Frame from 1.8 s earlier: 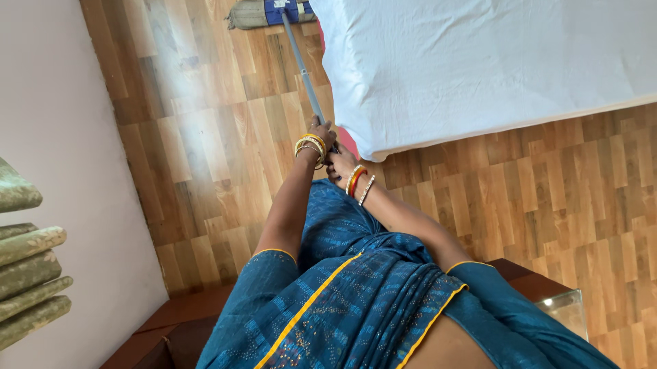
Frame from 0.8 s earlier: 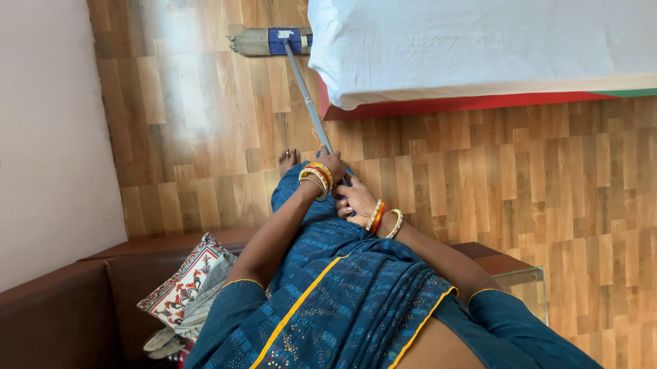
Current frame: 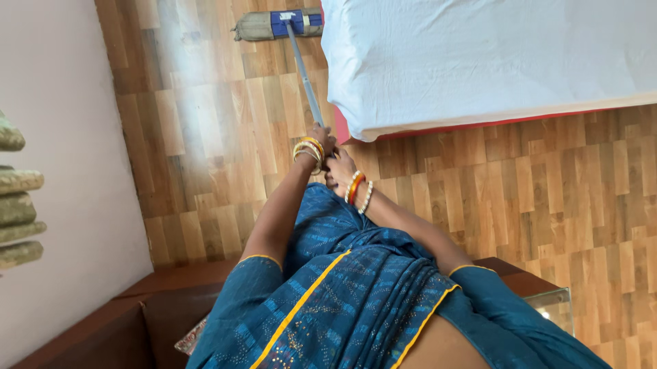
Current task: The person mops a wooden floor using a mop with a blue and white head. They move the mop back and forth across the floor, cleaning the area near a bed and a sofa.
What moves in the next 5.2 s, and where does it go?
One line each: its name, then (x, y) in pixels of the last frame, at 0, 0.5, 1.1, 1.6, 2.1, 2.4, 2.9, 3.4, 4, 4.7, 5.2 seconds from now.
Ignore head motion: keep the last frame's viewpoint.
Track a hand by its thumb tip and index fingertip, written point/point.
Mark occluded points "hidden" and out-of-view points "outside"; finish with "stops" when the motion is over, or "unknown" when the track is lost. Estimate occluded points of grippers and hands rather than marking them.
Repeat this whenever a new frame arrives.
flat mop with blue head and grey handle: (301, 64) (295, 59) (327, 148) (329, 158) (302, 87) (291, 62) (298, 100) (311, 174) (287, 151) (248, 91) (257, 122)
left hand: (333, 139)/(331, 134) (327, 136)/(326, 131) (362, 219)/(357, 213) (366, 222)/(358, 216) (337, 159)/(333, 156) (323, 139)/(321, 136) (333, 180)/(327, 171) (343, 241)/(338, 235) (330, 222)/(326, 215) (290, 160)/(288, 155) (302, 190)/(302, 185)
right hand: (326, 161)/(326, 150) (319, 159)/(322, 148) (361, 247)/(362, 234) (365, 261)/(367, 244) (330, 184)/(332, 173) (315, 158)/(318, 146) (328, 199)/(328, 190) (340, 278)/(343, 259) (324, 258)/(329, 237) (277, 191)/(282, 177) (293, 225)/(296, 208)

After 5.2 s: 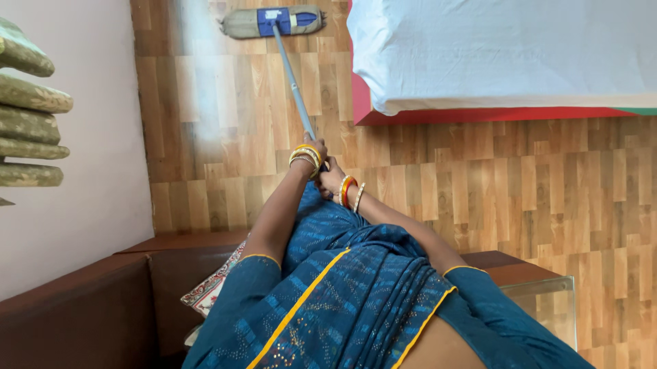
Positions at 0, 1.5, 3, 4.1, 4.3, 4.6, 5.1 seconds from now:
flat mop with blue head and grey handle: (288, 69) (232, 33) (260, 131) (192, 41) (193, 40) (207, 53) (255, 110)
left hand: (323, 148)/(322, 144) (275, 105)/(277, 106) (318, 191)/(314, 191) (260, 100)/(261, 102) (263, 105)/(264, 106) (279, 128)/(277, 123) (325, 157)/(320, 159)
right hand: (315, 173)/(319, 159) (266, 128)/(267, 113) (316, 223)/(315, 218) (259, 121)/(256, 122) (260, 123)/(258, 124) (277, 138)/(280, 138) (334, 191)/(333, 179)

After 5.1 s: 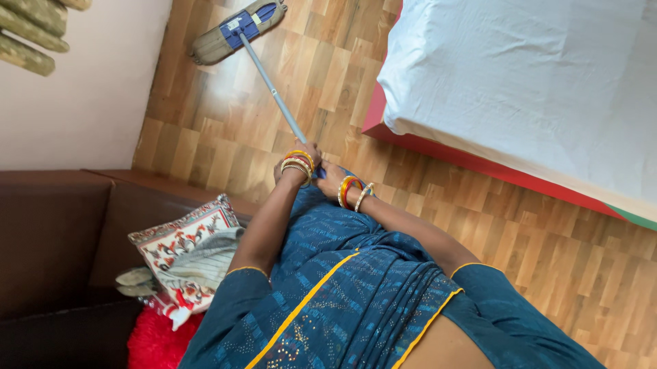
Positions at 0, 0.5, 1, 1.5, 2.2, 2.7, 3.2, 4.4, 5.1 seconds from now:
flat mop with blue head and grey handle: (264, 75) (259, 81) (220, 24) (208, 6) (255, 69) (263, 84) (216, 47) (301, 122) (258, 113)
left hand: (317, 147)/(311, 147) (315, 154)/(312, 154) (283, 99)/(282, 103) (274, 84)/(273, 84) (327, 125)/(323, 127) (335, 133)/(331, 133) (293, 96)/(292, 97) (374, 152)/(369, 151) (339, 145)/(337, 146)
right hand: (312, 180)/(316, 168) (312, 182)/(316, 174) (272, 120)/(280, 119) (264, 108)/(267, 96) (334, 155)/(329, 142) (348, 161)/(342, 149) (304, 122)/(301, 113) (394, 180)/(383, 164) (356, 169)/(348, 156)

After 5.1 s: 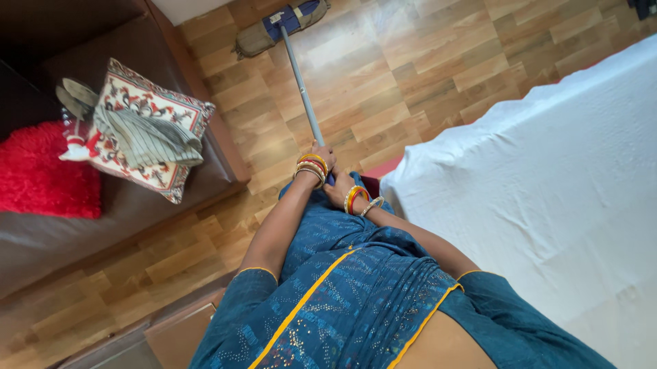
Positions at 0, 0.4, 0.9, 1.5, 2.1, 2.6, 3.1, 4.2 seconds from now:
flat mop with blue head and grey handle: (298, 72) (276, 29) (281, 43) (300, 135) (283, 129) (236, 74) (235, 73) (290, 184)
left hand: (332, 157)/(330, 157) (307, 112)/(307, 112) (317, 127)/(318, 129) (342, 205)/(341, 200) (330, 197)/(329, 194) (283, 141)/(284, 141) (286, 144)/(285, 146) (344, 240)/(341, 235)
right hand: (323, 183)/(328, 169) (297, 134)/(301, 128) (302, 157)/(310, 148) (339, 246)/(342, 227) (326, 237)/(330, 221) (271, 171)/(273, 165) (275, 178)/(281, 170) (347, 275)/(347, 258)

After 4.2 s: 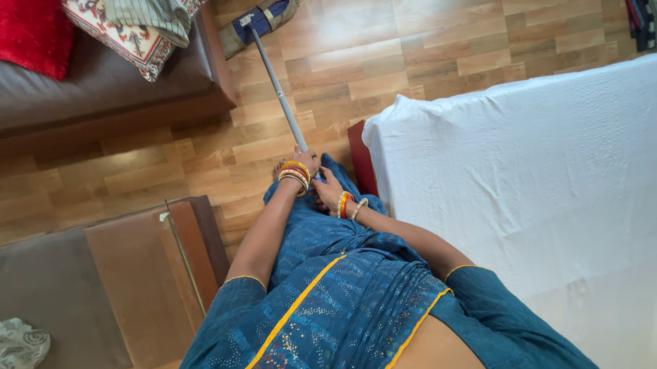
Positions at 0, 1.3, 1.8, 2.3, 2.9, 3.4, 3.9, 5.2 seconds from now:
flat mop with blue head and grey handle: (272, 75) (245, 20) (292, 84) (311, 100) (298, 21) (297, 8) (316, 66) (339, 17)
left hand: (315, 158)/(313, 155) (283, 116)/(283, 104) (322, 171)/(325, 162) (334, 183)/(334, 174) (311, 110)/(313, 103) (314, 102)/(315, 97) (334, 155)/(336, 151) (337, 104)/(338, 100)
right hand: (311, 181)/(314, 169) (273, 129)/(278, 122) (316, 192)/(321, 183) (329, 205)/(332, 196) (303, 122)/(304, 118) (307, 113)/(308, 112) (328, 171)/(329, 168) (330, 114)/(331, 114)

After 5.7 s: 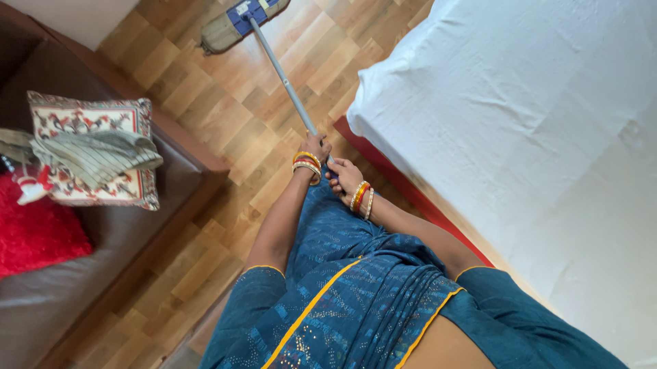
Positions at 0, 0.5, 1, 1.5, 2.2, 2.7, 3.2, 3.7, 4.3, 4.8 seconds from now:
flat mop with blue head and grey handle: (275, 64) (322, 130) (338, 162) (312, 111) (301, 94) (325, 160) (338, 198) (323, 157) (308, 127) (319, 167)
left hand: (327, 144)/(323, 136) (368, 196)/(365, 189) (377, 222)/(374, 215) (346, 182)/(342, 175) (331, 175)/(330, 166) (361, 223)/(358, 213) (371, 255)/(364, 238) (356, 219)/(352, 207) (340, 203)/(338, 201) (356, 237)/(354, 233)
right hand: (331, 163)/(331, 163) (375, 221)/(375, 221) (385, 253)/(383, 246) (348, 205)/(348, 200) (329, 196)/(330, 186) (366, 256)/(364, 244) (378, 296)/(376, 284) (360, 254)/(359, 243) (341, 226)/(341, 217) (360, 266)/(360, 256)

